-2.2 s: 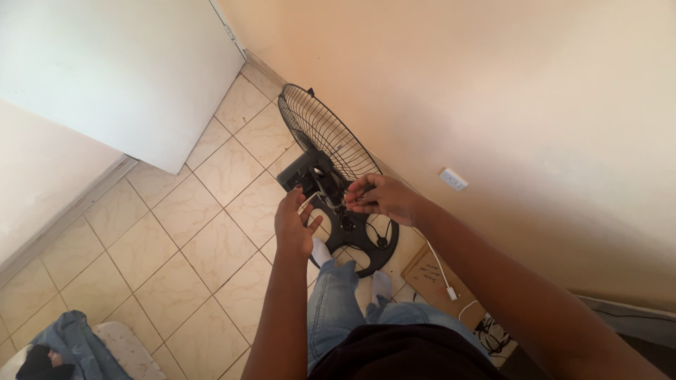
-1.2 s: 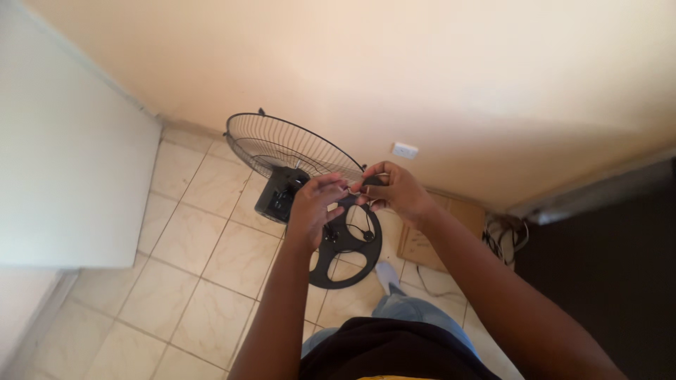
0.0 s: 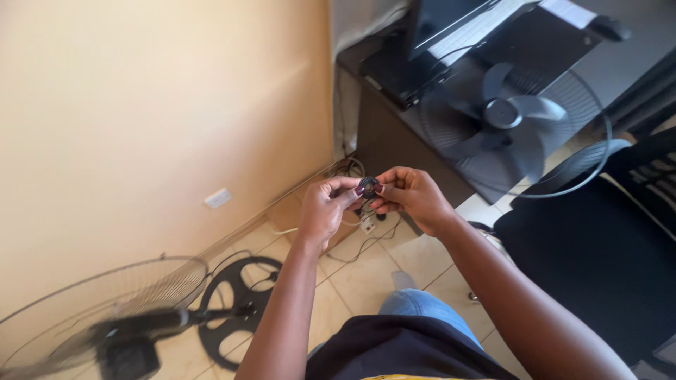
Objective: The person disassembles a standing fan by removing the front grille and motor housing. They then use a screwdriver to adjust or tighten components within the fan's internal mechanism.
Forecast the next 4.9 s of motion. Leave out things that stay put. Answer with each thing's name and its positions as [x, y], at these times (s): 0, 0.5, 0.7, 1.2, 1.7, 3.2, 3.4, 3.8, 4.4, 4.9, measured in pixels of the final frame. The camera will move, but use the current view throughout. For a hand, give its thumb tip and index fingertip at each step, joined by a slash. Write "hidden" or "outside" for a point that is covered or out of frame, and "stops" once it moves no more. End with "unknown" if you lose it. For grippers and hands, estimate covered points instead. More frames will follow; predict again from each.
black standing fan with rear grille: [143, 327] [143, 327] [143, 327] [143, 327] [143, 327] [143, 327] [143, 327] [143, 327] [143, 327] [74, 314]
small black knob with bolt: [369, 188] [473, 141] [501, 135] [566, 106] [568, 111] hidden hidden hidden hidden hidden
left hand: [358, 189]/[363, 185] [465, 140]/[463, 140] [495, 134]/[492, 133] [512, 121]/[506, 118] [514, 117]/[507, 114] [272, 289]/[267, 284] [246, 322]/[244, 315] outside/[183, 372] outside [44, 330]/[21, 328]
right hand: [380, 185]/[375, 185] [485, 142]/[480, 147] [512, 138]/[509, 140] [577, 103]/[574, 107] [579, 111]/[576, 112] [301, 237]/[298, 239] [275, 264]/[273, 265] [209, 322]/[208, 323] [123, 324]/[125, 326] [88, 306]/[91, 307]

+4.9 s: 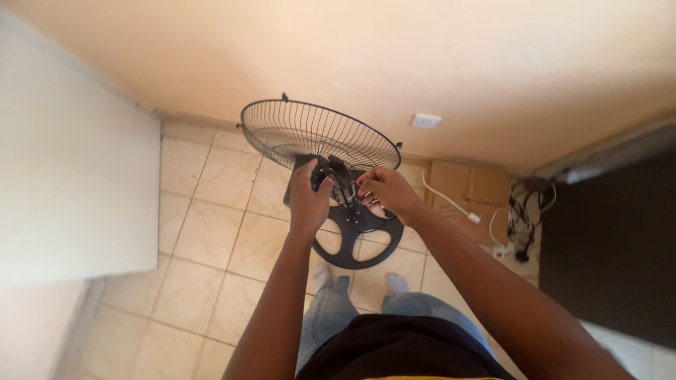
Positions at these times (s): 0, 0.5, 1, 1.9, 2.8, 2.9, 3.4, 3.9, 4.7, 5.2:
black standing fan with rear grille: [330, 169] [329, 164] [319, 166] [326, 175] [319, 172] [319, 167] [321, 139] [320, 137] [337, 125] [334, 129]
left hand: [329, 178]/[315, 161] [353, 173]/[349, 137] [355, 167]/[347, 151] [356, 169]/[361, 161] [353, 164]/[356, 154] [356, 158]/[360, 148] [361, 138]/[366, 121] [364, 135]/[371, 114] [381, 144]/[354, 103] [356, 150]/[335, 148]
right hand: [364, 183]/[361, 184] [371, 175]/[367, 174] [371, 185]/[366, 186] [367, 161]/[350, 171] [359, 155]/[348, 162] [360, 153]/[349, 156] [372, 135]/[346, 150] [348, 165]/[368, 138] [358, 148]/[369, 129] [354, 154]/[371, 137]

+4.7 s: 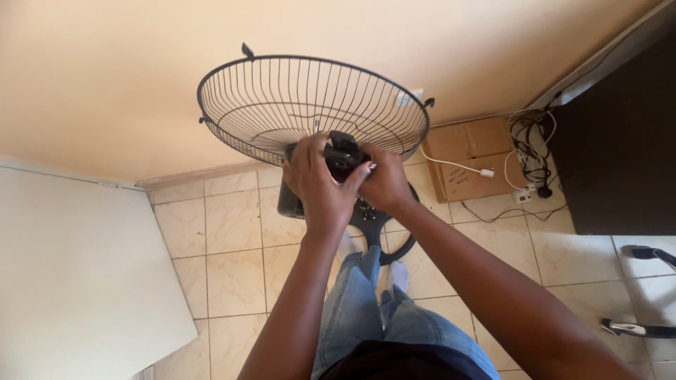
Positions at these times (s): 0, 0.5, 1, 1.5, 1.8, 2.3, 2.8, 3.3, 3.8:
black standing fan with rear grille: [317, 142] [320, 155] [323, 157] [318, 156] stops
left hand: [368, 166]/[326, 137] [345, 182]/[323, 184] [363, 173]/[337, 158] [355, 176]/[329, 161] [355, 178]/[331, 163] [358, 179]/[334, 164] [358, 181]/[338, 166] stops
right hand: [347, 174]/[351, 150] [345, 182]/[355, 158] [354, 177]/[355, 152] [390, 196]/[390, 187] [378, 210]/[378, 193] [382, 207]/[383, 188] [377, 192]/[371, 194] stops

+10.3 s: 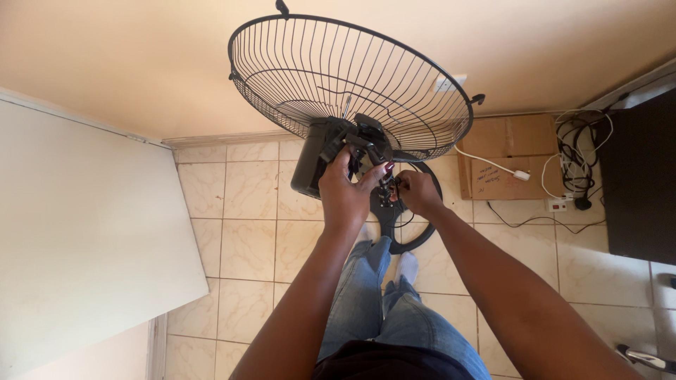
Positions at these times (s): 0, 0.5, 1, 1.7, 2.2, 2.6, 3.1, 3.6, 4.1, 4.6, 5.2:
black standing fan with rear grille: [345, 129] [344, 129] [347, 124] [342, 131] [350, 127] [356, 122] stops
left hand: [387, 165]/[360, 149] [393, 160]/[363, 148] [396, 152]/[371, 137] [393, 162]/[375, 154] [394, 170]/[377, 157] [402, 161]/[377, 130] [394, 164]/[376, 141] [391, 164]/[376, 143] [394, 163]/[381, 141] stops
right hand: [403, 186]/[395, 186] [398, 189]/[390, 185] [399, 174]/[389, 180] [393, 176]/[385, 183] [392, 181]/[386, 189] [396, 180]/[388, 187] stops

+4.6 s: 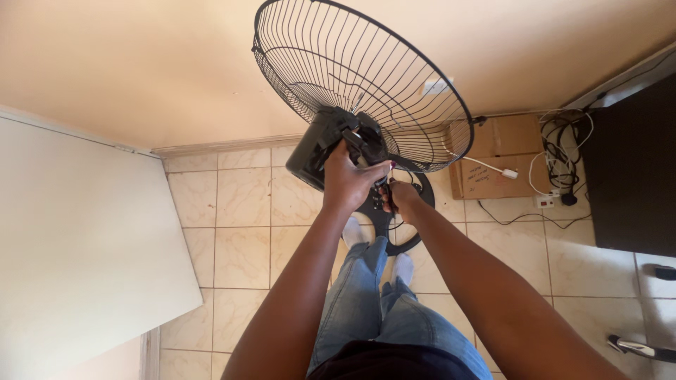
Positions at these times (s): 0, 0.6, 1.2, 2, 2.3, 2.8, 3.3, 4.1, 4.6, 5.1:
black standing fan with rear grille: [349, 122] [346, 122] [345, 122] [345, 121] [346, 122] [343, 121] [345, 117] [342, 131] [343, 139] [344, 121]
left hand: [389, 164]/[371, 140] [388, 165]/[369, 142] [386, 164]/[369, 143] [384, 163]/[367, 140] [385, 164]/[367, 142] [385, 161]/[369, 142] [392, 147]/[375, 138] [377, 159]/[360, 138] [378, 166]/[358, 143] [386, 153]/[364, 133]
right hand: [392, 182]/[385, 186] [391, 182]/[383, 189] [390, 185]/[381, 192] [389, 184]/[382, 192] [388, 186]/[381, 191] [386, 185]/[379, 191] [387, 168]/[378, 179] [383, 184]/[378, 183] [386, 195]/[380, 192] [383, 191]/[378, 188]

